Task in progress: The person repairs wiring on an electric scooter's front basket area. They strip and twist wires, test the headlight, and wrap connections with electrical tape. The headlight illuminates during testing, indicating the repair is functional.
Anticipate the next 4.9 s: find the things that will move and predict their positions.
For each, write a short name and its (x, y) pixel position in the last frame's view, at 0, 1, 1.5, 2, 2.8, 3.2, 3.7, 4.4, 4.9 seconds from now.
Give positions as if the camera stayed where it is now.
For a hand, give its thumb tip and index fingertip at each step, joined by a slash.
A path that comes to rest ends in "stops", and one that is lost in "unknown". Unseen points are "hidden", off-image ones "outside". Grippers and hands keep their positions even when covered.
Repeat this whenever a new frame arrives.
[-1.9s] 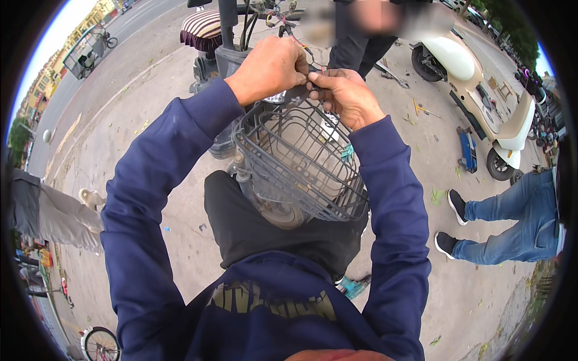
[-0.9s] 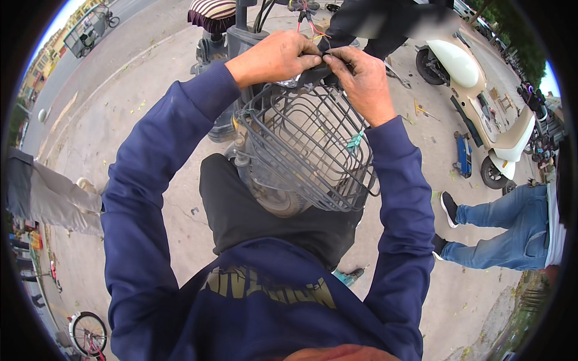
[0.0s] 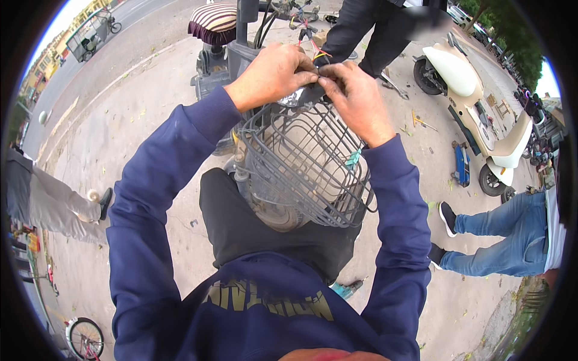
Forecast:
red and yellow headlight wires: (319, 55) (320, 56) (319, 55) (319, 53) (317, 55) (316, 54) (313, 56) (308, 60) (308, 60)
left hand: (314, 77)/(311, 69) (311, 79)/(311, 70) (311, 77)/(309, 71) (315, 76)/(311, 72) (309, 88)/(306, 80) (309, 88)/(307, 78) (388, 223)/(395, 213) outside unknown
right hand: (325, 82)/(327, 73) (324, 73)/(325, 74) (325, 80)/(327, 73) (326, 81)/(328, 74) (328, 85)/(329, 85) (326, 84)/(331, 83) (331, 78)/(330, 69) (324, 81)/(327, 77) (326, 83)/(332, 79)

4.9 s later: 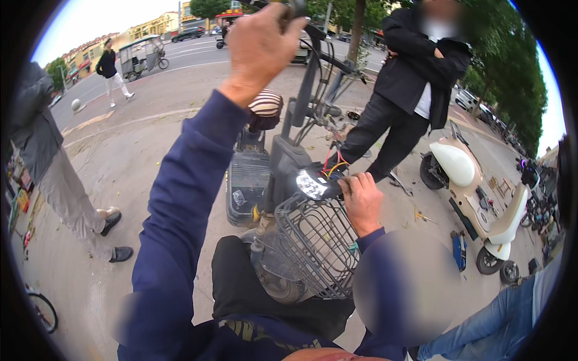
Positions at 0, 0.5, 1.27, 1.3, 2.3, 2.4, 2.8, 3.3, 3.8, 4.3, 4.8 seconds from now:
black electrical tape roll with yellow core: (289, 11) (306, 202) (325, 217) (325, 217) (315, 208) (304, 197) (316, 192) (327, 186) (350, 169) (194, 10) (310, 36)
short strip of black tape: hidden hidden hidden hidden hidden hidden hidden hidden hidden (376, 215) (363, 218)
left hand: (300, 23)/(288, 22) (307, 219)/(300, 208) (318, 239)/(320, 227) (317, 240)/(319, 228) (313, 232)/(313, 218) (306, 223)/(304, 208) (305, 217)/(308, 204) (307, 208)/(311, 202) (328, 195)/(336, 184) (219, 38)/(212, 19) (296, 46)/(298, 32)
right hand: (342, 184)/(347, 182) (346, 203)/(349, 192) (335, 231)/(340, 226) (335, 232)/(340, 227) (334, 233)/(339, 222) (331, 236)/(337, 223) (339, 237)/(358, 222) (328, 213)/(328, 205) (345, 194)/(350, 195) (380, 209)/(377, 208) (365, 218)/(361, 217)

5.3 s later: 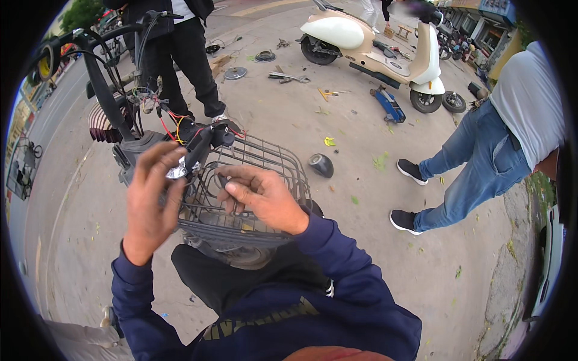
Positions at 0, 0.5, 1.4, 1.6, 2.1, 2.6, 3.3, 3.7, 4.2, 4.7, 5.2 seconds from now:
short strip of black tape: (223, 180) (221, 184) (219, 190) (223, 157) (184, 106) (182, 106) (177, 113) stops
red and yellow headlight wires: (174, 129) (174, 129) (174, 129) (178, 127) (183, 116) (179, 121) (171, 123) (174, 120) stops
left hand: (172, 179)/(178, 151) (226, 257)/(227, 241) (191, 171)/(188, 172) (174, 129)/(170, 128) (186, 121)/(178, 118) (173, 120)/(176, 121) (176, 133)/(172, 120) (177, 130)/(173, 123) (177, 126)/(177, 122) (180, 122)/(181, 122) (180, 130)/(178, 124)
right hand: (230, 187)/(220, 172) (233, 241)/(209, 223) (225, 189)/(224, 190) (228, 160)/(227, 160) (189, 108)/(190, 110) (184, 105)/(183, 109) (180, 107)/(176, 111) (182, 107)/(179, 108) stops

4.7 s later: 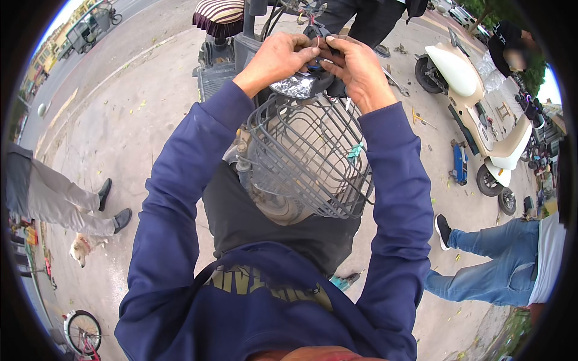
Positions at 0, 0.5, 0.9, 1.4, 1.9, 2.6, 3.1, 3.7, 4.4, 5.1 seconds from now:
short strip of black tape: (324, 41) (322, 41) (320, 51) (317, 58) (315, 58) (312, 57) (316, 56) (315, 57) (318, 55) hidden
left hand: (317, 52)/(313, 53) (312, 58)/(309, 53) (313, 60)/(311, 52) (312, 62)/(313, 50) (314, 62)/(311, 56) (306, 60)/(307, 53) (311, 54)/(312, 52) (309, 52)/(307, 49) (316, 58)/(313, 53) (321, 60)/(309, 63)
right hand: (331, 38)/(325, 40) (332, 37)/(324, 35) (327, 48)/(322, 49) (320, 52)/(321, 54) (314, 51)/(316, 55) (313, 57)/(315, 57) (315, 57)/(316, 60) (322, 59)/(326, 58) (323, 54)/(325, 55) (316, 51)/(325, 56)

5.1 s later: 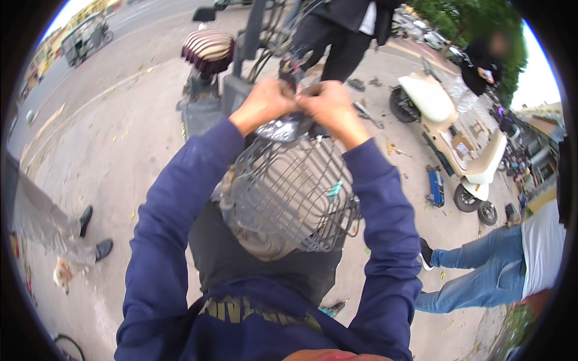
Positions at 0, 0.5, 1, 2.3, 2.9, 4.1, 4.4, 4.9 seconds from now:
red and yellow headlight wires: (297, 85) (294, 83) (285, 87) (290, 89) (299, 90) (291, 89) (290, 87) (290, 93)
left hand: (301, 105)/(289, 107) (294, 100)/(289, 101) (286, 97)/(283, 102) (290, 97)/(286, 103) (296, 101)/(295, 101) (291, 104)/(289, 102) (289, 104)/(284, 98) outside
right hand: (296, 97)/(304, 100) (291, 91)/(298, 95) (290, 93)/(298, 94) (293, 92)/(296, 100) (296, 96)/(299, 102) (295, 92)/(298, 96) (294, 91)/(295, 93) (295, 90)/(301, 97)

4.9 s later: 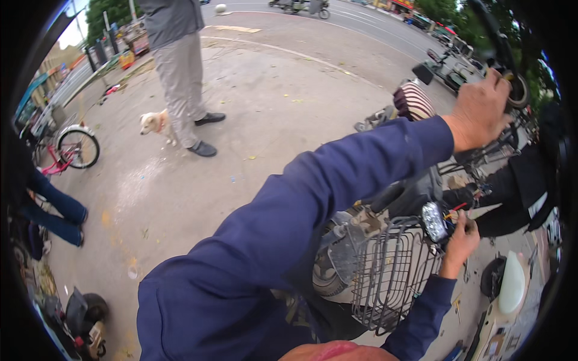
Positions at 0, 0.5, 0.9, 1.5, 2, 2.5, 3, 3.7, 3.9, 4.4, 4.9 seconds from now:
black electrical tape roll with yellow core: (513, 89) (486, 74) (453, 61) (407, 176) (406, 196) (407, 197) (434, 197) (456, 217) (455, 217) (468, 226) (501, 216)
red and yellow headlight wires: (456, 210) (454, 214) (459, 217) (468, 222) stops
left hand: (507, 123)/(503, 90) (516, 89)/(511, 80) (461, 88)/(459, 76) (403, 190)/(408, 183) (399, 211)/(406, 204) (399, 210)/(404, 201) (421, 209)/(426, 204) (439, 231)/(439, 228) (438, 234)/(438, 227) (448, 237)/(452, 224) (480, 226)/(487, 215)
right hand: (462, 212)/(459, 219) (459, 211)/(456, 223) (464, 202)/(483, 170) (461, 244)/(476, 235) (476, 214)/(516, 205) (458, 177)/(473, 171) (507, 175)/(517, 166) (449, 234)/(458, 226) (449, 234)/(458, 233) (471, 238)/(480, 240) (485, 275)/(489, 281)

